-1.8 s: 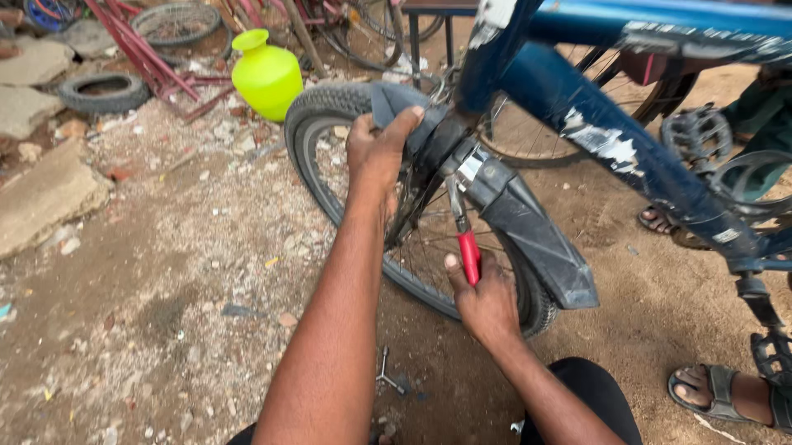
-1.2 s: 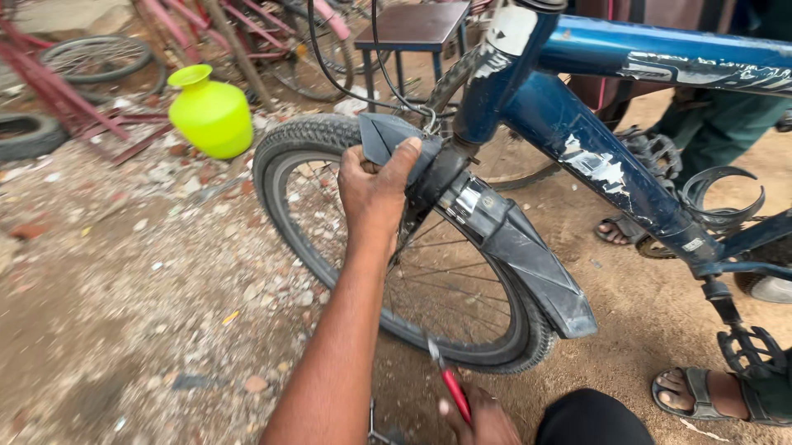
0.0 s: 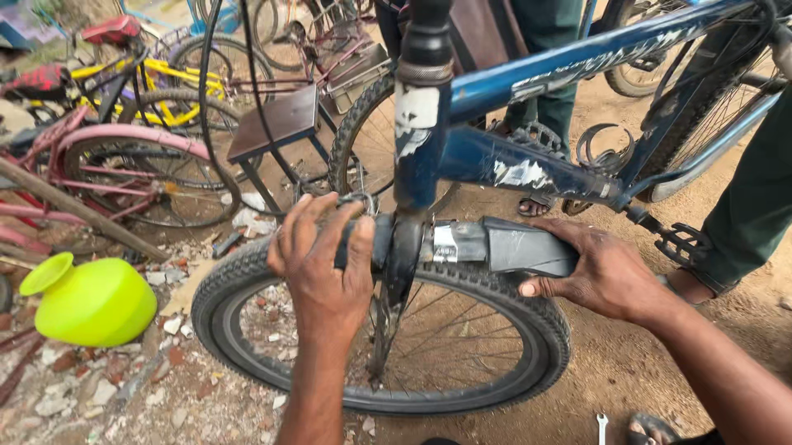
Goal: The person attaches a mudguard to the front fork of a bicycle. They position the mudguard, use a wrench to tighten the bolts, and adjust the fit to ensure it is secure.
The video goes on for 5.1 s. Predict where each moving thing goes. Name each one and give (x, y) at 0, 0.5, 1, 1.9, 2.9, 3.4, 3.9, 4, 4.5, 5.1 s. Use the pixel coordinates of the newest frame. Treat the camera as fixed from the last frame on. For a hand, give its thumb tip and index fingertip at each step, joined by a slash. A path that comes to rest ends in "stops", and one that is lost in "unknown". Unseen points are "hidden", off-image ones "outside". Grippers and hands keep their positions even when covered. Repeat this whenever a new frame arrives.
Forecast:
dark grey plastic mudguard: (476, 242) (483, 247) (463, 246) (447, 248) (459, 253) (461, 270) (448, 263) (447, 265) (442, 265) (440, 268)
left hand: (372, 223)/(359, 202) (404, 222)/(396, 206) (404, 260)/(346, 204) (360, 272)/(318, 221) (344, 282)/(304, 220) (353, 281)/(314, 222) (352, 244)/(347, 222) (377, 232)/(379, 210) (378, 223)/(386, 215) (381, 231)/(389, 211)
right hand: (522, 294)/(529, 215) (504, 302)/(509, 222) (481, 300)/(491, 226) (447, 274)/(447, 219) (480, 302)/(474, 229) (479, 308)/(467, 238) (462, 304)/(450, 235) (462, 306)/(451, 237) (443, 300)/(443, 222) (435, 295)/(435, 228)

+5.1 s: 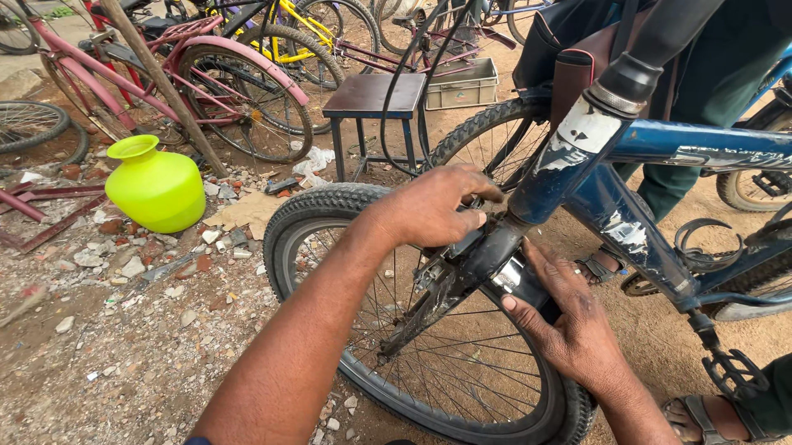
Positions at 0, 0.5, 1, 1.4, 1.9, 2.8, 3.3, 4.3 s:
left hand: (477, 222)/(491, 207) (466, 217)/(488, 209) (485, 204)/(471, 199) (484, 223)/(499, 205) (474, 223)/(484, 208) (478, 228)/(486, 210) (456, 181)/(451, 173) (402, 363)/(414, 348)
right hand: (505, 305)/(529, 242) (502, 311)/(527, 238) (500, 324)/(526, 240) (504, 318)/(531, 240) (505, 323)/(531, 241) (502, 327)/(527, 243) (510, 334)/(536, 246) (436, 367)/(437, 354)

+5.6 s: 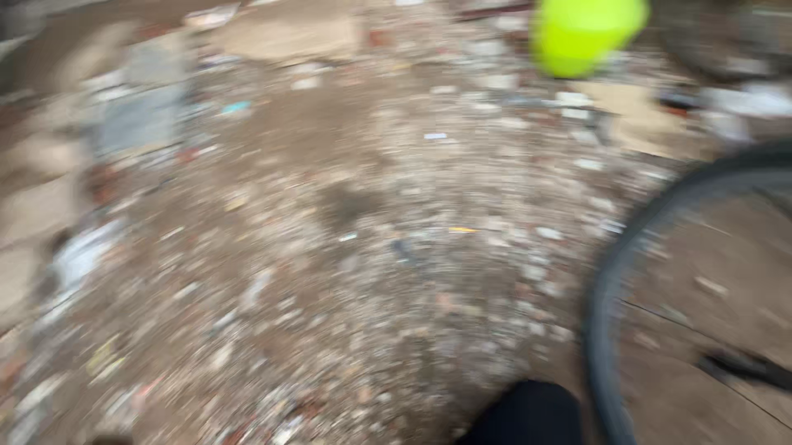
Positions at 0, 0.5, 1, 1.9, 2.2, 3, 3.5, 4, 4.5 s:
blue bicycle: (730, 334) (730, 334) outside outside outside outside outside outside outside
left hand: (263, 314)/(262, 313) (532, 200)/(528, 184) outside outside outside outside outside outside outside

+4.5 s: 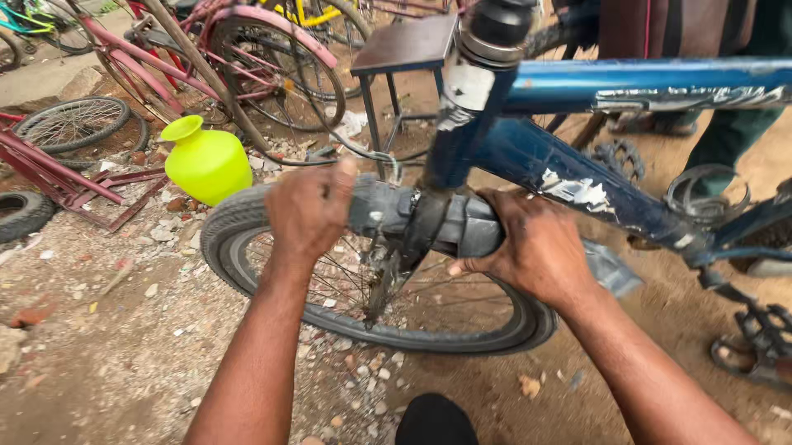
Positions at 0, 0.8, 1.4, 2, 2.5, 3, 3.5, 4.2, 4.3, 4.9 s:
dark grey plastic mudguard: (460, 225) (471, 218) (507, 220) (491, 242) (491, 238) (493, 239) (492, 235) (482, 237) (485, 234) (494, 232)
blue bicycle: (575, 183) (583, 190) (594, 190) (582, 195) stops
left hand: (349, 164)/(341, 190) (345, 166)/(337, 184) (333, 261)/(344, 224) (428, 166)/(429, 157) (441, 170)/(444, 159) (444, 179)/(445, 166) (426, 162)/(430, 149) (433, 178)/(436, 168) stops
right hand: (454, 278)/(484, 193) (456, 268)/(488, 185) (483, 262)/(524, 192) (482, 263)/(510, 208) (480, 254)/(508, 200) (481, 257)/(514, 201) (475, 263)/(497, 204) (464, 265)/(486, 199) (464, 265)/(488, 195) (476, 255)/(497, 195)

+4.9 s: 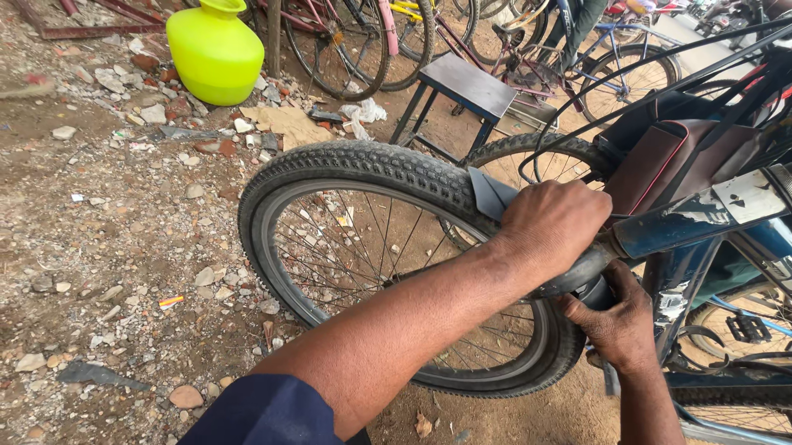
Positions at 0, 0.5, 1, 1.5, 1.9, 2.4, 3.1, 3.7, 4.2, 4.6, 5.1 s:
left hand: (583, 220)/(582, 216) (564, 215)/(570, 215) (555, 233)/(565, 218) (580, 242)/(592, 224) (590, 219)/(594, 216) (555, 224)/(561, 214) (569, 224)/(581, 227) (549, 223)/(563, 212) (564, 218)/(575, 215) (571, 219)/(581, 218) (611, 254)/(583, 219)
right hand: (555, 301)/(588, 259) (556, 299)/(595, 259) (544, 304)/(584, 258) (548, 308)/(579, 260) (548, 304)/(587, 261) (548, 300)/(590, 251) (558, 304)/(591, 255) (551, 304)/(581, 258) (549, 308)/(582, 261) (549, 308)/(584, 264) (555, 321)/(595, 267)

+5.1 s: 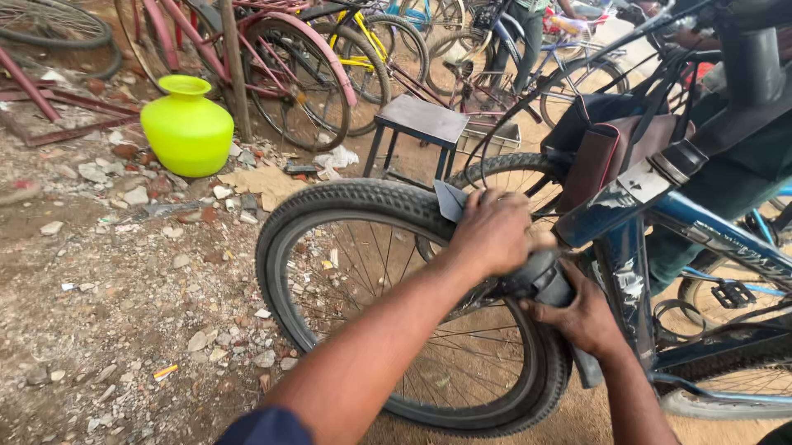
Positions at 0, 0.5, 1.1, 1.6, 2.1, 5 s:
blue bicycle: (629, 278) (627, 262) (630, 262) (629, 261) (622, 254) (653, 413)
left hand: (550, 240)/(525, 216) (530, 262)/(527, 214) (515, 211)/(522, 210) (521, 220)/(534, 212) (547, 244)/(551, 205) unknown
right hand: (524, 309)/(551, 257) (527, 311)/(556, 262) (526, 304)/(563, 266) (517, 307)/(562, 274) (515, 302)/(554, 275) outside

